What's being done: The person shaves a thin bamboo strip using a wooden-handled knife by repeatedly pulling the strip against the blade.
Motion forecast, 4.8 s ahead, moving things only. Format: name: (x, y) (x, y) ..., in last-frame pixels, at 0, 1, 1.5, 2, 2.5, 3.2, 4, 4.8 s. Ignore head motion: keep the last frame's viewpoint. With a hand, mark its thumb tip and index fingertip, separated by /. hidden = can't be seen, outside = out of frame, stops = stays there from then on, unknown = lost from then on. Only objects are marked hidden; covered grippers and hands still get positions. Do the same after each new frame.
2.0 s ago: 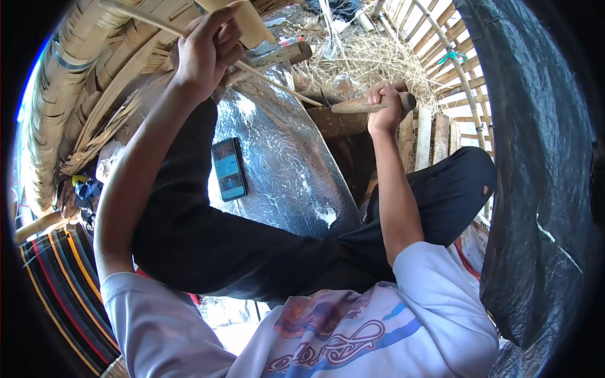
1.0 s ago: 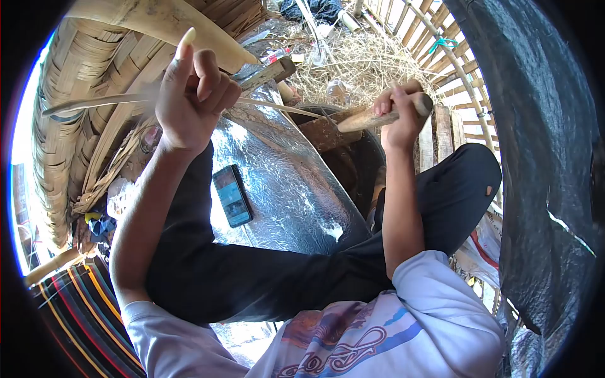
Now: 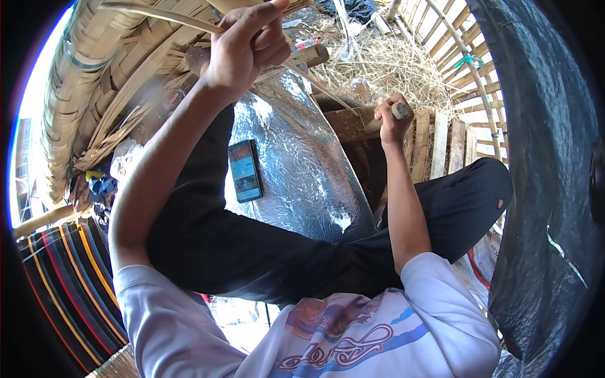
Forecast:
thin bamboo strip: (288, 65) (230, 66) (224, 78) (239, 57) (236, 63) (240, 64) (234, 69) (211, 88)
wooden-handled knife: (376, 123) (314, 104) (312, 108) (323, 107) (323, 109) (324, 109) (323, 110) (371, 110)
left hand: (261, 2)/(250, 45) (166, 74)/(177, 68) (205, 48)/(216, 45) (193, 38)/(205, 33) (201, 41)/(213, 36) (201, 47)/(213, 43) (137, 91)/(142, 80) (80, 67)/(103, 86)
right hand: (379, 99)/(385, 109) (307, 110)/(310, 103) (304, 115)/(307, 107) (313, 114)/(316, 107) (313, 115)/(317, 109) (314, 116)/(316, 107) (312, 116)/(318, 110) (360, 96)/(358, 102)

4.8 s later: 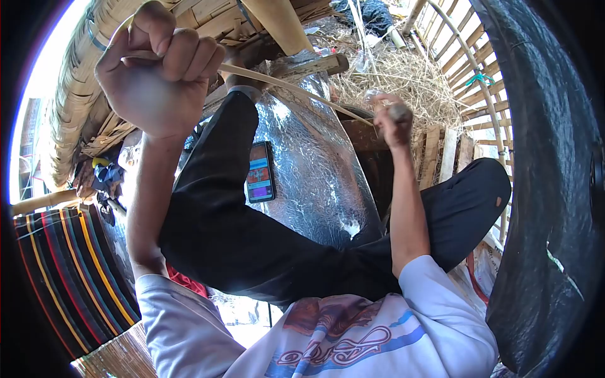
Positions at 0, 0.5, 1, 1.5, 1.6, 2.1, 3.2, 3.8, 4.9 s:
thin bamboo strip: (265, 78) (269, 94) (270, 95) (279, 108) (284, 95) (299, 98) (299, 94) (298, 97) (300, 87)
wooden-handled knife: (389, 121) (386, 130) (383, 124) (378, 122) (388, 119) (385, 120) (372, 136) (395, 131) (369, 148)
left hand: (128, 30)/(151, 56) (112, 75)/(149, 99) (119, 79)/(152, 85) (114, 81)/(154, 68) (109, 76)/(149, 61) (119, 78)/(157, 70) (128, 99)/(160, 89) (118, 115)/(161, 110) (159, 10)/(191, 65)
right hand: (380, 106)/(378, 113) (404, 98)/(406, 107) (413, 97)/(414, 102) (430, 97)/(425, 103) (436, 95)/(430, 101) (417, 96)/(416, 106) (391, 94)/(390, 102) (409, 89)/(409, 93) (524, 299)/(516, 264)

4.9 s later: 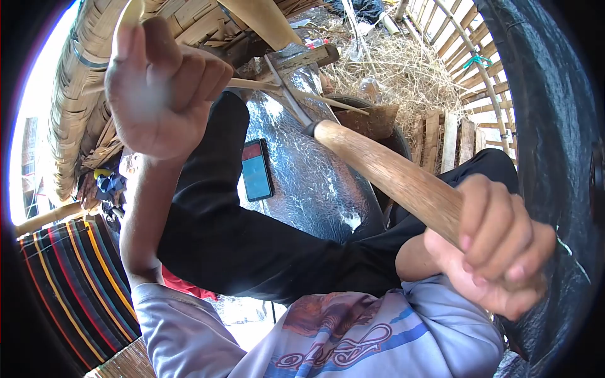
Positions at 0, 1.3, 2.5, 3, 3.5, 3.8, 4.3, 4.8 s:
thin bamboo strip: (260, 86) (258, 85) (252, 81) (264, 85) (282, 87) (273, 93) (240, 84) (239, 102)
wooden-handled knife: (345, 144) (336, 125) (367, 121) (371, 115) (395, 109) (387, 119) (334, 120) (329, 120)
left hand: (109, 40)/(148, 83) (95, 31)/(158, 66) (103, 34)/(143, 68) (102, 29)/(148, 67) (101, 29)/(146, 66) (95, 42)/(140, 76) (82, 63)/(166, 71) (210, 45)/(208, 46)
right hand: (524, 311)/(517, 272) (467, 315)/(464, 245) (489, 143)/(467, 134) (418, 113)/(411, 118) (382, 101)/(385, 108) (388, 102)/(388, 108) (324, 126)/(329, 117) (322, 126)/(331, 115)

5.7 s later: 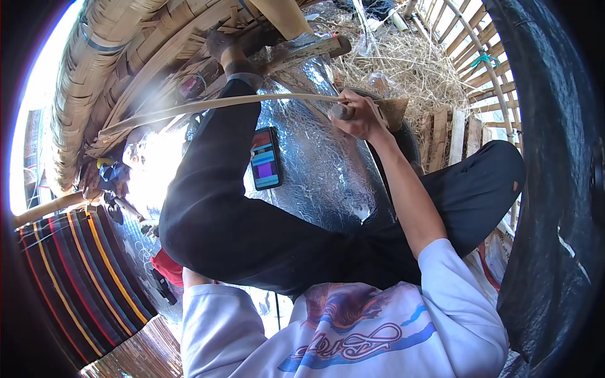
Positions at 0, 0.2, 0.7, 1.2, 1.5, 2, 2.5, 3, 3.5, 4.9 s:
thin bamboo strip: (248, 99) (248, 99) (248, 102) (249, 106) (249, 105) (249, 105) (249, 108) (250, 106) (278, 68) (266, 95)
wooden-handled knife: (342, 112) (342, 112) (342, 113) (340, 114) (340, 114) (341, 113) (341, 115) (351, 106) (360, 109) (385, 112)
left hand: (222, 32)/(221, 35) (222, 31)/(222, 34) (223, 30)/(222, 34) (225, 30)/(221, 34) (227, 30)/(220, 34) (229, 29)/(220, 32) (233, 57)/(226, 51) (239, 97)/(243, 50) (127, 30)/(169, 65) (155, 50)/(157, 105)
right hand: (334, 120)/(342, 106) (334, 118)/(344, 107) (335, 121)/(344, 107) (334, 122)/(343, 109) (334, 121)/(343, 108) (334, 121)/(343, 108) (334, 124)/(342, 108) (339, 112)/(348, 106) (348, 110)/(352, 103) (424, 84)/(424, 89)

